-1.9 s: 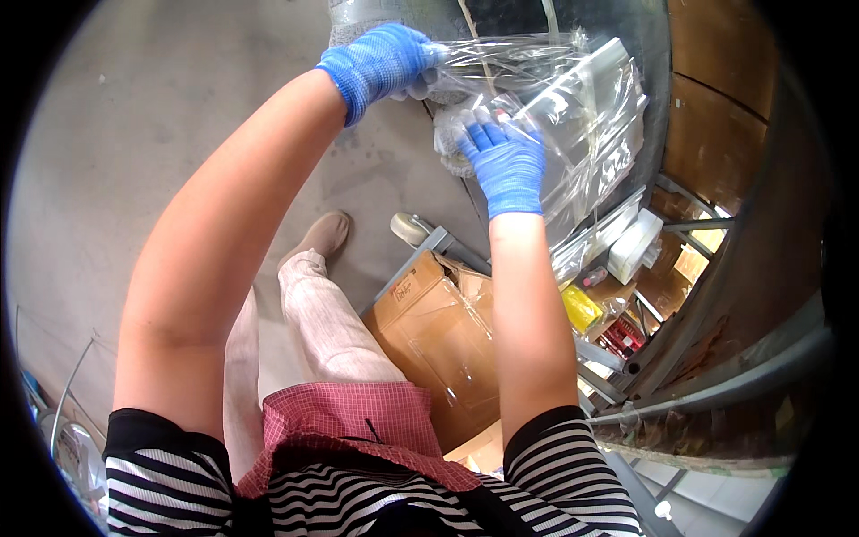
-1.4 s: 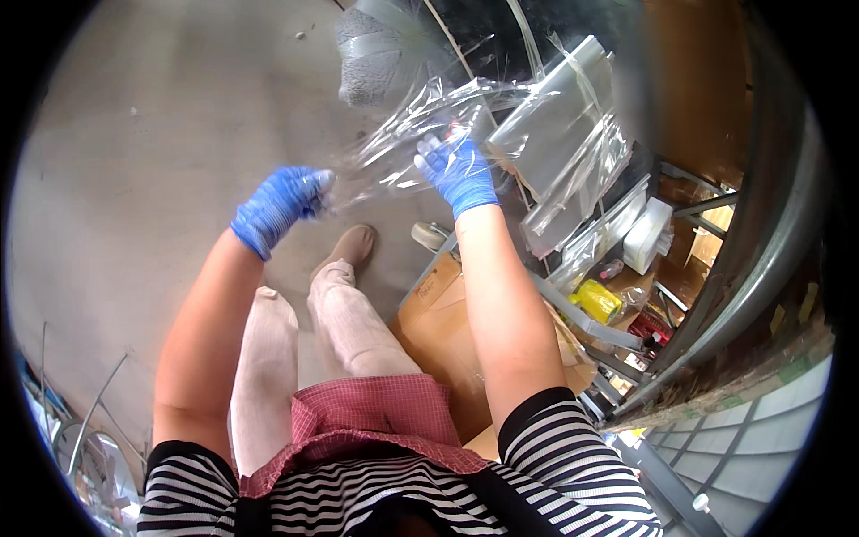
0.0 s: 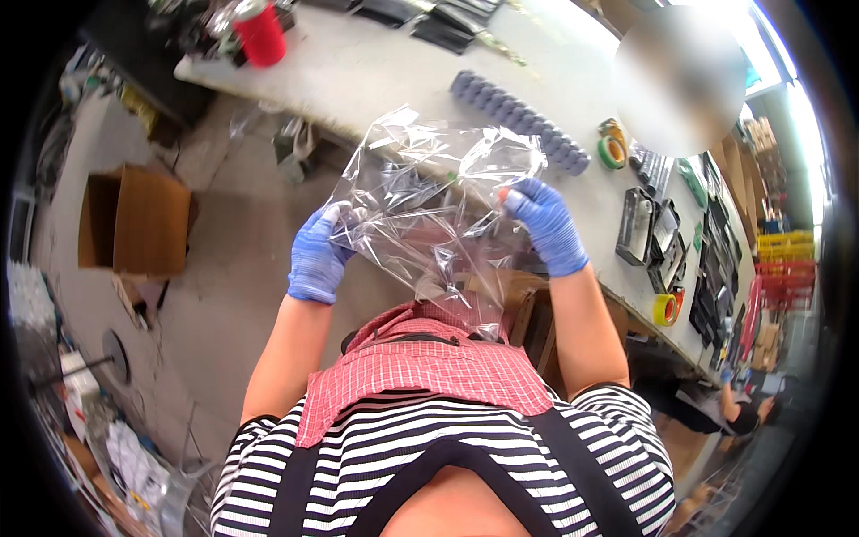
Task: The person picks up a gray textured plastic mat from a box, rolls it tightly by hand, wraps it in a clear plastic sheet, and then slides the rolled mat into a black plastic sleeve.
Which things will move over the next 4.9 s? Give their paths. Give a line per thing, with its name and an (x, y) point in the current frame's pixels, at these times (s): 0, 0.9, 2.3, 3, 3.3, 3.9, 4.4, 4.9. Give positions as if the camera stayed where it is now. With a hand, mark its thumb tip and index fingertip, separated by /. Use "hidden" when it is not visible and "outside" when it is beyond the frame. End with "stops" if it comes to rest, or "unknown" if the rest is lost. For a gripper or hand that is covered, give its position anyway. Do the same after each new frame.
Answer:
clear plastic sheet: (436, 215) (553, 109) (537, 82) (563, 46) (565, 19) (572, 6) (543, 43) (546, 54)
left hand: (337, 210)/(348, 204) (499, 114)/(495, 117) (486, 79)/(476, 79) (521, 14)/(514, 12) (508, 14)/(514, 47) (531, 40)/(536, 42) (474, 67)/(473, 67) (455, 76)/(457, 74)
right hand: (503, 197)/(500, 196) (519, 109)/(525, 98) (549, 80)/(542, 94) (566, 4)/(554, 19) outside outside (584, 138)/(584, 138) (583, 154)/(582, 156)

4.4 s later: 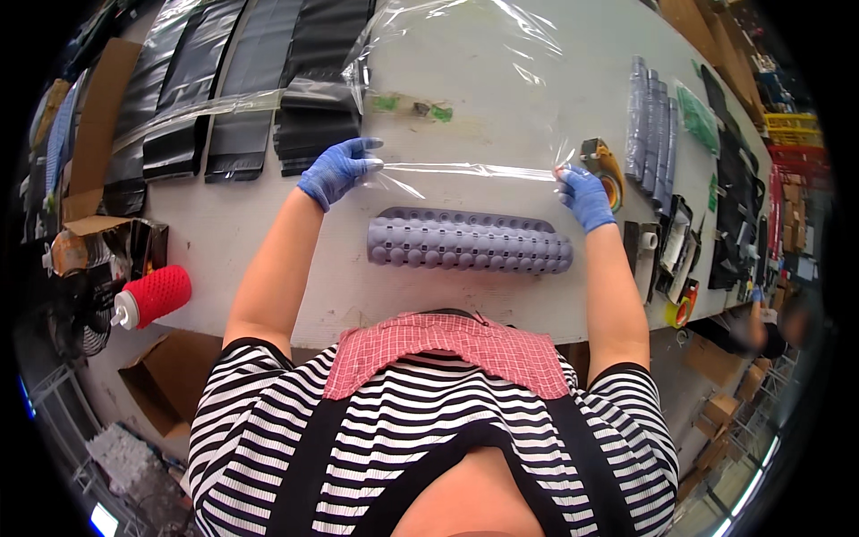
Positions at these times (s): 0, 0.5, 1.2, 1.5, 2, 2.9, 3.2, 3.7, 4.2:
clear plastic sheet: (463, 87) (474, 116) (467, 125) (471, 135) (487, 139) stops
gray textured plastic mat: (470, 243) (470, 243) (470, 243) (470, 243) (470, 243) (470, 243) (473, 244) (472, 226) (476, 204)
left hand: (380, 162)/(380, 146) (364, 187)/(366, 169) (366, 191)/(358, 188) (365, 199)/(359, 197) (358, 211)/(345, 211) (358, 222)/(366, 211) (377, 245)/(365, 213) (396, 205)/(384, 188) (449, 223)/(457, 178)
right hand: (562, 173)/(561, 169) (564, 196)/(563, 198) (566, 217)/(565, 214) (567, 223)/(568, 222) (564, 224)/(567, 223) (560, 227)/(560, 218) (560, 246)/(564, 220) (552, 216)/(559, 216) (493, 224)/(506, 184)

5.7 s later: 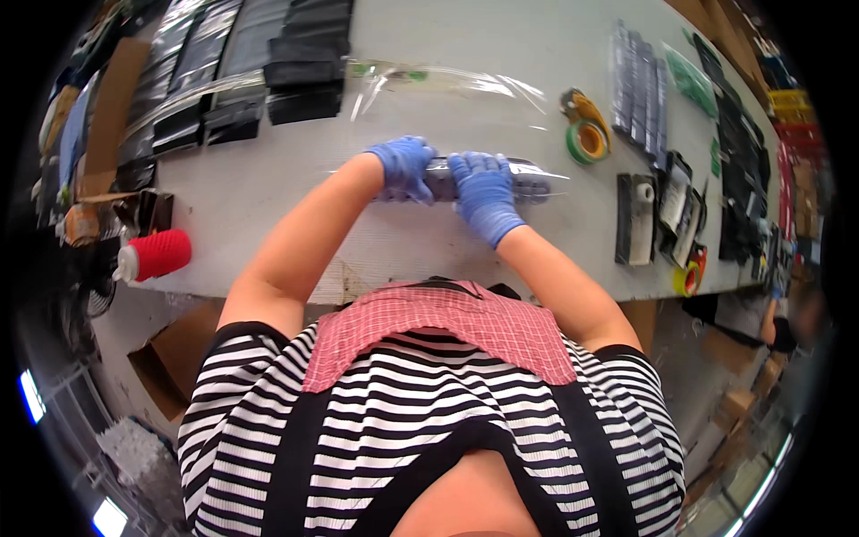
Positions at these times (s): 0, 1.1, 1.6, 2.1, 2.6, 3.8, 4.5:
clear plastic sheet: (450, 134) (409, 157) (419, 164) (437, 182) (454, 164) (424, 240) (428, 243)
gray textured plastic mat: (450, 181) (448, 197) (454, 200) (444, 217) (447, 179) (434, 248) (445, 246)
left hand: (433, 204)/(436, 165) (351, 179)/(349, 172) (428, 214)/(429, 172) (423, 243)/(430, 193) (436, 201)/(442, 160) (421, 265)/(428, 230) (432, 263)/(439, 233)
right hand: (459, 205)/(457, 158) (475, 213)/(469, 177) (476, 217)/(469, 178) (460, 237)/(455, 195) (472, 205)/(465, 163) (452, 177)/(452, 175) (503, 375)/(510, 379)

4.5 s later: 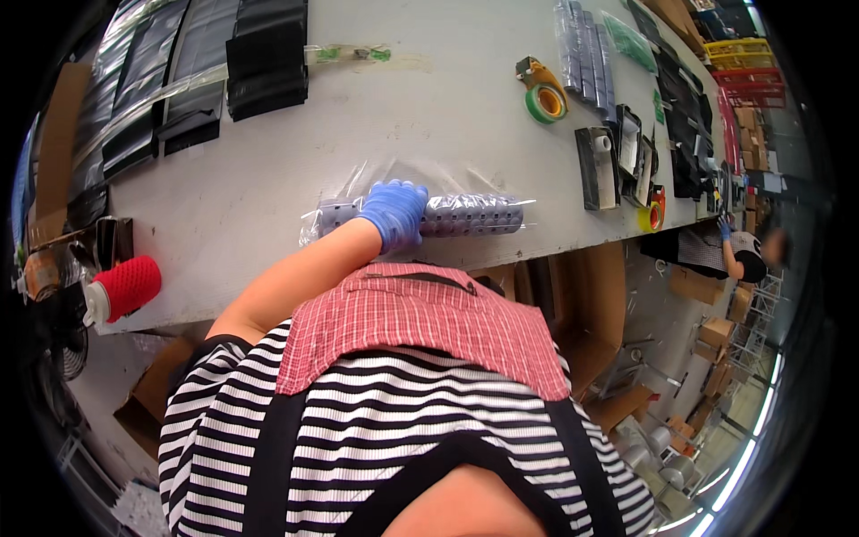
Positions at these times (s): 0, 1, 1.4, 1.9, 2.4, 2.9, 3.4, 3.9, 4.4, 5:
clear plastic sheet: (427, 204) (417, 205) (401, 202) (409, 198) (400, 161) (382, 130) (377, 104) (423, 199) (464, 126) (457, 151)
gray textured plastic mat: (423, 216) (418, 215) (406, 213) (407, 201) (400, 161) (382, 130) (377, 104) (423, 199) (468, 132) (458, 156)
left hand: (416, 235)/(415, 204) (407, 229)/(388, 204) (311, 184)/(301, 186) (370, 238)/(365, 179) (362, 194)/(371, 138) (326, 161)/(341, 109) (337, 127)/(348, 89) (395, 208)/(404, 179) (217, 79)/(219, 68) (245, 62)/(241, 45)
right hand: (500, 333)/(507, 336) (445, 232)/(437, 191) (443, 231)/(433, 191) (434, 220)/(424, 181) (419, 175)/(406, 153) (402, 151)/(390, 130) (404, 119)/(396, 108) (460, 213)/(446, 170) (459, 165)/(483, 124) (447, 182)/(482, 136)

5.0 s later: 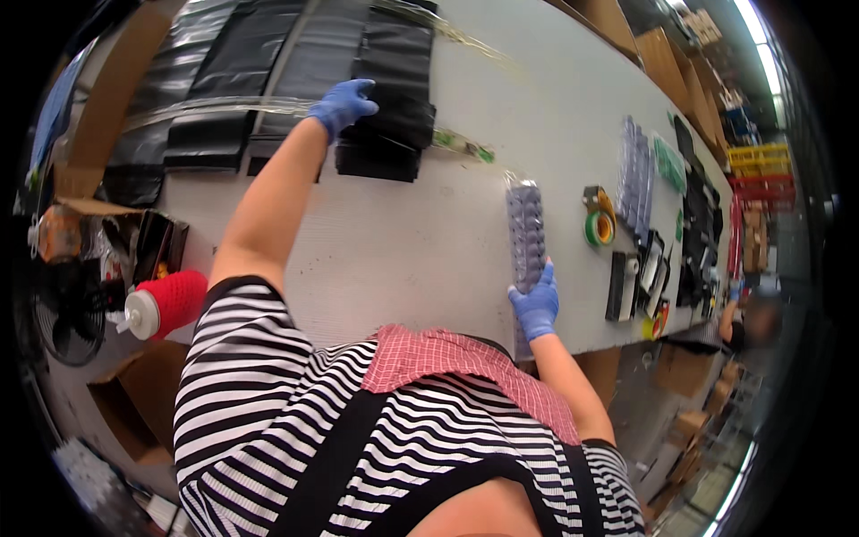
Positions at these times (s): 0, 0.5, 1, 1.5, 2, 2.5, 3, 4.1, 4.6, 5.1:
clear plastic sheet: (528, 262) (527, 261) (514, 251) (446, 229) (554, 295) (510, 330) (526, 349) (484, 277) hidden hidden
gray textured plastic mat: (528, 266) (527, 265) (514, 254) (446, 229) (554, 295) (510, 330) (526, 349) (484, 277) hidden hidden
black plastic sleeve: (392, 87) (392, 87) (383, 92) (408, 107) (543, 174) (523, 207) (543, 228) (530, 159) (499, 255) (517, 209)
left hand: (365, 109)/(361, 85) (377, 161)/(376, 147) (379, 130)/(377, 130) (443, 113)/(443, 103) (496, 239)/(498, 233) (492, 263)/(492, 260) (516, 277)/(520, 264) (477, 232)/(475, 226) (451, 329)/(450, 322) (473, 266)/(462, 256)
right hand: (512, 285)/(551, 254) (512, 290)/(552, 259) (504, 285)/(535, 250) (455, 270)/(473, 218) (549, 309)/(568, 270) (506, 373)/(527, 339) (526, 383)/(527, 347) (522, 230)/(520, 228) (486, 352)/(479, 344) (506, 298)/(499, 295)

